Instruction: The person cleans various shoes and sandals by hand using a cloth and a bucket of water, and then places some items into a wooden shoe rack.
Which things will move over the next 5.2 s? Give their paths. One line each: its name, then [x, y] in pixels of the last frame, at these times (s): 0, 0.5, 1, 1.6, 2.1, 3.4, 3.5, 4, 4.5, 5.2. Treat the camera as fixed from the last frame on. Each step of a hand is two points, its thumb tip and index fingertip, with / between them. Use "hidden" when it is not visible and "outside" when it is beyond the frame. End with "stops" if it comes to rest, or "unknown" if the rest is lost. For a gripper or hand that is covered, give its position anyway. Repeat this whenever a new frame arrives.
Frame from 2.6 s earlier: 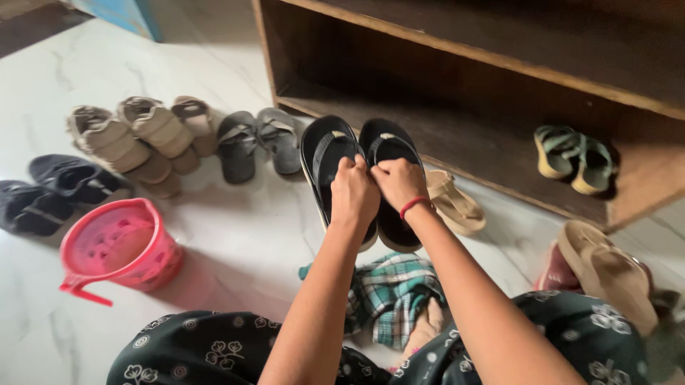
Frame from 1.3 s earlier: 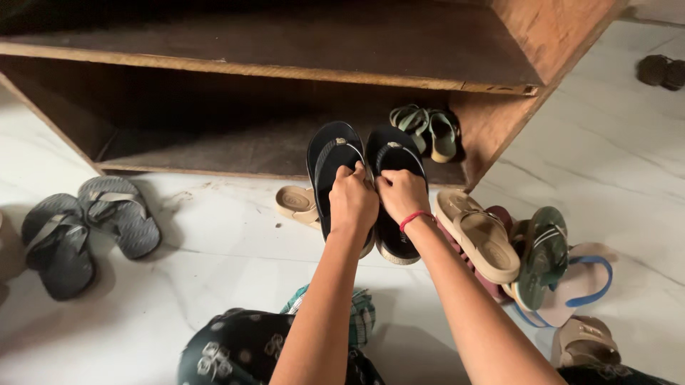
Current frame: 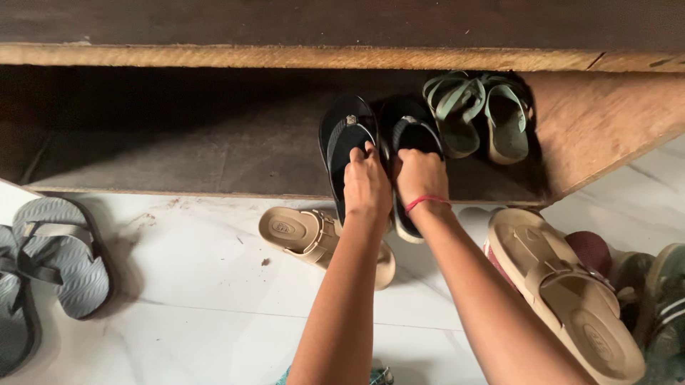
black flip-flop with cream sole: [349, 158] [348, 159] [349, 145] [340, 123] [340, 122] [331, 134] stops
black flip-flop with cream sole: [413, 164] [408, 161] [406, 148] [392, 129] [390, 127] [386, 171] stops
green plaid cloth: [379, 378] [379, 378] [379, 378] [379, 378] [379, 378] outside outside [317, 380] outside outside
left hand: [378, 163]/[366, 142] [389, 214]/[352, 172] [371, 210]/[342, 164] [361, 180]/[336, 139] [356, 178]/[331, 137] [287, 372]/[235, 339] outside/[229, 368] [217, 381]/[200, 380] outside outside
right hand: [408, 159]/[400, 162] [400, 201]/[426, 172] [396, 203]/[407, 188] [391, 176]/[400, 166] [399, 175]/[403, 164] outside/[297, 351] outside/[294, 354] outside outside outside

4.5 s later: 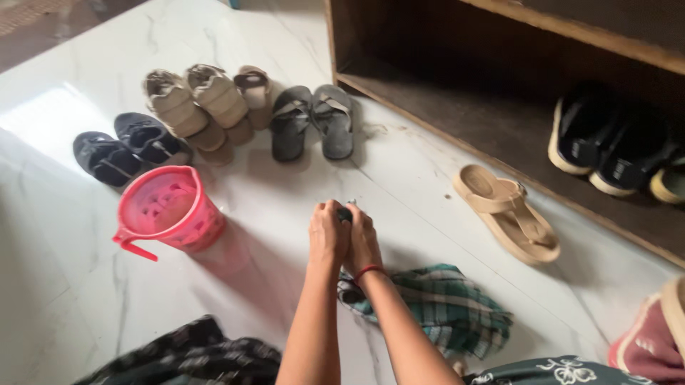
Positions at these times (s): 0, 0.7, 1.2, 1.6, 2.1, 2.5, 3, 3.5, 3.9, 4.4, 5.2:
green plaid cloth: [412, 299] [378, 281] [331, 228] [324, 243] [288, 195] [299, 215] [309, 216] [322, 215] [327, 221] stops
left hand: [343, 219]/[338, 210] [294, 193]/[291, 177] [251, 138]/[236, 118] [269, 164]/[259, 147] [253, 112]/[246, 98] [274, 133]/[272, 121] [304, 173]/[298, 165] [322, 213]/[306, 193] [319, 217]/[310, 200] [320, 218]/[311, 200] [293, 175]/[291, 170]
right hand: [334, 233]/[349, 205] [297, 198]/[315, 175] [262, 146]/[272, 123] [277, 168]/[290, 145] [274, 125]/[289, 125] [297, 146]/[321, 130] [327, 177]/[331, 167] [312, 200]/[317, 181] [320, 215]/[327, 197] [321, 218]/[329, 198] [315, 219]/[325, 197]

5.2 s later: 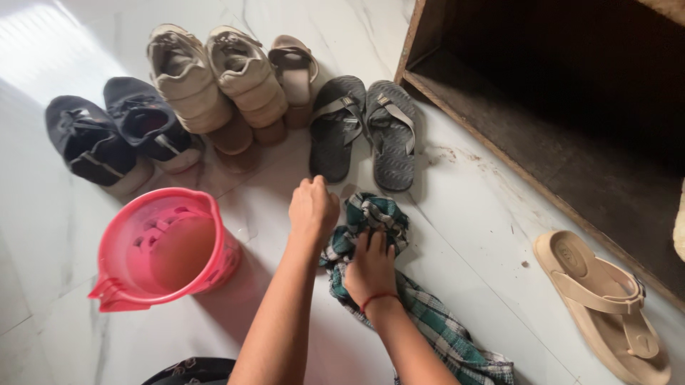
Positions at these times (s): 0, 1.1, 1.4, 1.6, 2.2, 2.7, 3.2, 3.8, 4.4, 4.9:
green plaid cloth: [380, 276] [385, 272] [384, 266] [379, 249] [361, 247] [361, 251] [363, 232] [370, 251] [361, 255] [382, 286]
grey textured flip-flop: [336, 128] [351, 128] [353, 128] [349, 121] [334, 174] [310, 190] [306, 178] [293, 209] [294, 200] [301, 222]
left hand: [327, 195]/[325, 186] [338, 185]/[329, 175] [352, 186]/[331, 179] [352, 182]/[326, 145] [332, 222]/[315, 211] [336, 237]/[311, 211] [338, 242]/[312, 213] [331, 269]/[304, 236] [324, 257]/[311, 242] [333, 266]/[304, 238]
right hand: [353, 258]/[368, 228] [381, 233]/[386, 225] [399, 214]/[410, 213] [403, 203]/[410, 200] [373, 206]/[374, 198] [333, 232]/[344, 207] [332, 231]/[345, 224] [355, 220]/[368, 206] [341, 247]/[326, 234] [354, 230]/[366, 219]

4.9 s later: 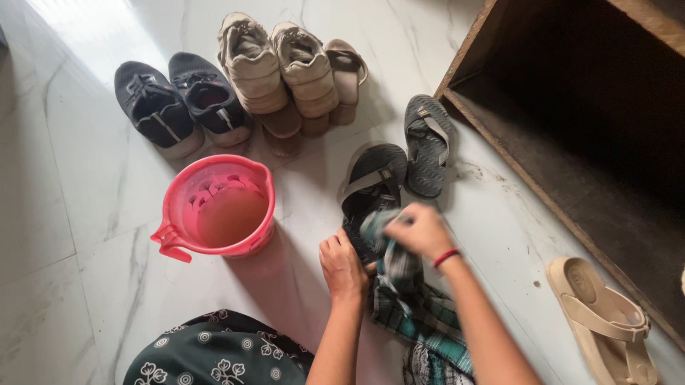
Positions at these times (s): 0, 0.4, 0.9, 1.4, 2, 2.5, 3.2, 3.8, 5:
green plaid cloth: [405, 283] [395, 246] [390, 255] [419, 300] [406, 275] [409, 277] [407, 259] [402, 268] [402, 246]
grey textured flip-flop: [371, 201] [374, 191] [373, 192] [374, 196] [374, 195] [375, 191] [377, 192] [374, 198] [370, 184]
left hand: [360, 259]/[339, 229] [369, 257]/[351, 238] [373, 263]/[348, 234] [358, 252]/[339, 225] [352, 248]/[348, 236] [350, 244]/[344, 235] [374, 265]/[344, 233] [343, 243]/[337, 231] [350, 254]/[341, 235]
right hand: [388, 229]/[398, 222] [365, 215]/[363, 206] [362, 221]/[374, 209] [403, 244]/[412, 248] [389, 248]/[415, 257] [383, 258]/[371, 239] [364, 225]/[366, 208] [366, 252]/[370, 256] [360, 255]/[355, 247]

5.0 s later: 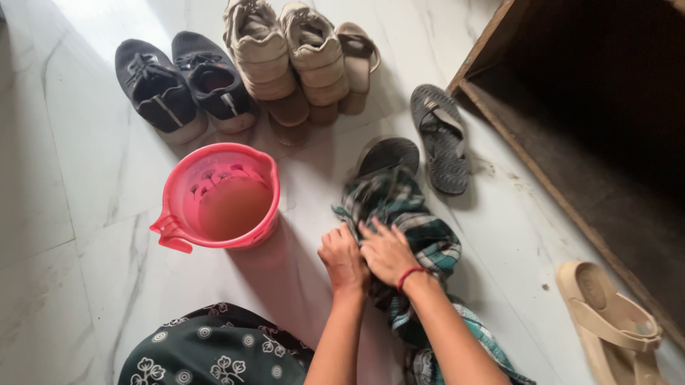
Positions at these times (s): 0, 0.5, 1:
green plaid cloth: [412, 244] [426, 245] [410, 252]
grey textured flip-flop: [382, 178] [381, 201] [380, 184]
left hand: [357, 250]/[349, 230] [387, 264]/[337, 224] [365, 255]/[334, 222]
right hand: [368, 251]/[362, 242] [467, 177]/[455, 188] [370, 260]/[362, 261]

